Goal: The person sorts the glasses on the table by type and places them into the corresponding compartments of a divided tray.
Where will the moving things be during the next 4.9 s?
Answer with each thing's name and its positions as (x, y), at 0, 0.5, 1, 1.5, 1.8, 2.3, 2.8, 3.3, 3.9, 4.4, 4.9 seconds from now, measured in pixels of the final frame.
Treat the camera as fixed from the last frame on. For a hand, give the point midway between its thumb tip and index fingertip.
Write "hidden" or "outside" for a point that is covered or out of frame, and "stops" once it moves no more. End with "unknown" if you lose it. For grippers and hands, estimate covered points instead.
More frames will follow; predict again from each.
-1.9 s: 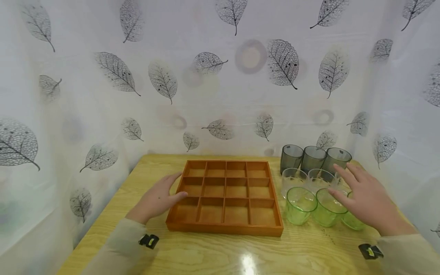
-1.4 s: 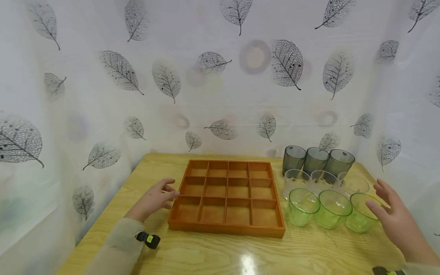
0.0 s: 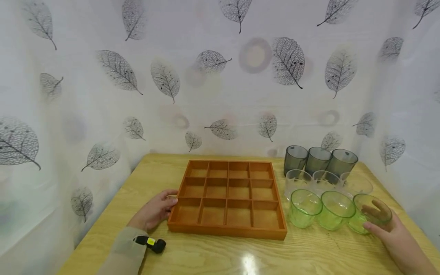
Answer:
green glass: (368, 214) (371, 212) (377, 206) (381, 193) (370, 182) (338, 168) (312, 158) (289, 149) (256, 140) (234, 144) (227, 154)
right hand: (369, 209) (371, 208) (377, 203) (379, 189) (371, 178) (340, 164) (312, 153) (289, 143) (255, 133) (232, 139) (227, 148)

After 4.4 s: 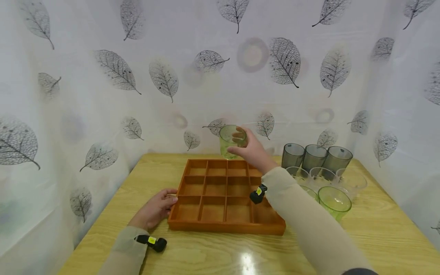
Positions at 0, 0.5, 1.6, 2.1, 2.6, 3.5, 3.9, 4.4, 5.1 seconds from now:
green glass: (233, 142) (226, 152) (218, 164) stops
right hand: (231, 137) (225, 147) (219, 162) (220, 161) (221, 157) (246, 140) (276, 145) (313, 167) (342, 191)

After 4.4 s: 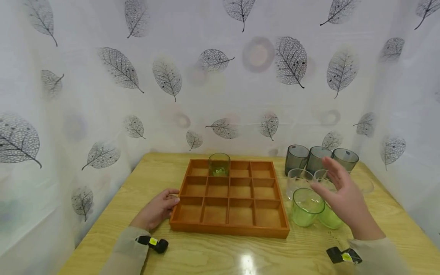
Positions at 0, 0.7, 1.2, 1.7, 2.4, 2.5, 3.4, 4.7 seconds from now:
green glass: (332, 215) (332, 215) (338, 209) (339, 209) (339, 210) (341, 209) (353, 198) (297, 157)
right hand: (319, 170) (348, 195) (343, 203) (339, 202) (338, 204) (338, 203) (352, 194) (296, 150)

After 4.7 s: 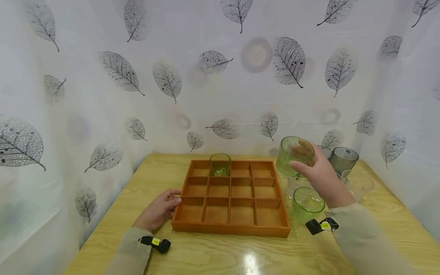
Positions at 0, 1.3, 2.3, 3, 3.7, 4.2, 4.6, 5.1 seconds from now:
green glass: (295, 157) (246, 153) (243, 164) stops
right hand: (295, 150) (246, 147) (243, 161) (244, 161) (249, 151) (266, 148) (289, 156) (315, 178)

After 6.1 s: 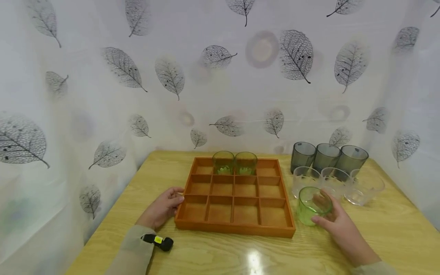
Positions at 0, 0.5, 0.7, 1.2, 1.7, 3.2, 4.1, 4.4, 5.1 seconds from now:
green glass: (314, 205) (314, 206) (314, 205) (313, 202) (309, 188) (273, 154) (269, 162) stops
right hand: (317, 201) (315, 203) (315, 202) (314, 200) (310, 185) (275, 146) (270, 155) (271, 158) (271, 158)

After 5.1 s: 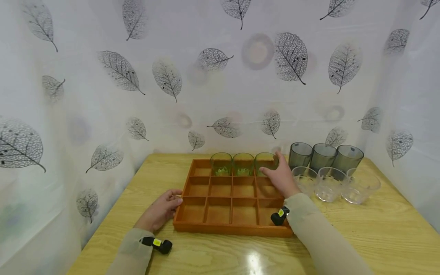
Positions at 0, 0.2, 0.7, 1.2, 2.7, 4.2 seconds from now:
right hand: (269, 159) (269, 158) (271, 154) (274, 150) (322, 154) (372, 181)

